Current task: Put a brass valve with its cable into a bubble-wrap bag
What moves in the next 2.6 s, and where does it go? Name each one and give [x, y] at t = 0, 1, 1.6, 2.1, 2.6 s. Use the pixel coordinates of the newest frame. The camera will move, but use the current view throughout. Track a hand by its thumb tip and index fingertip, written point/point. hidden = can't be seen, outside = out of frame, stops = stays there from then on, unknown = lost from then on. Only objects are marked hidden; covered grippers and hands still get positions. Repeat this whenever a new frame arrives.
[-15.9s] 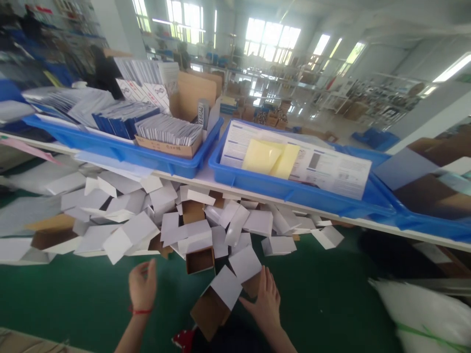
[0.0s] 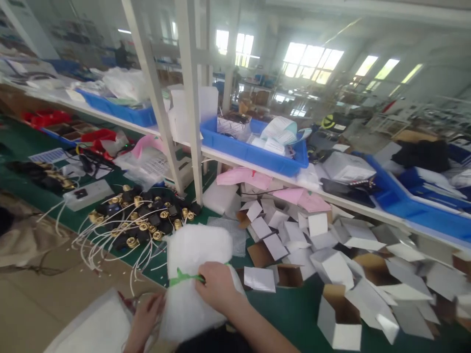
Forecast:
bundle of bubble-wrap bags with green tie: [196, 279] [188, 260] [190, 256] [183, 260] [187, 255]
loose stack of bubble-wrap bags: [229, 235] [229, 235] [229, 235] [225, 233] [222, 227]
right hand: [200, 282]/[201, 283] [198, 270]/[195, 270] [213, 262]/[209, 260] [239, 240]/[246, 240] [235, 231]/[234, 231]

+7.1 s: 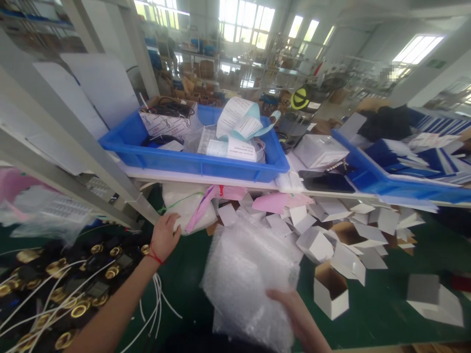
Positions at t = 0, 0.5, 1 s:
loose stack of bubble-wrap bags: [250, 279] [165, 281] [177, 278]
right hand: [261, 288]/[258, 274] [189, 277]/[190, 273] [235, 306]/[230, 278]

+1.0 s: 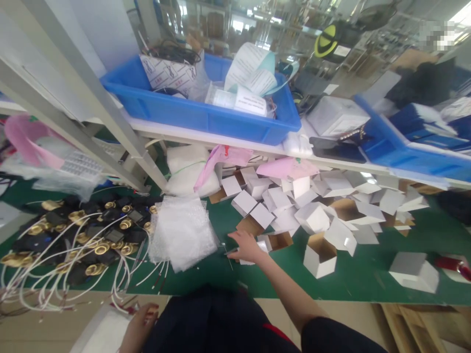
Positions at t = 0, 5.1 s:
small white cardboard box: [255, 249] [263, 221]
left hand: [156, 312]/[157, 311] [226, 253]/[230, 248]
right hand: [232, 257]/[228, 236] [263, 229]/[257, 223]

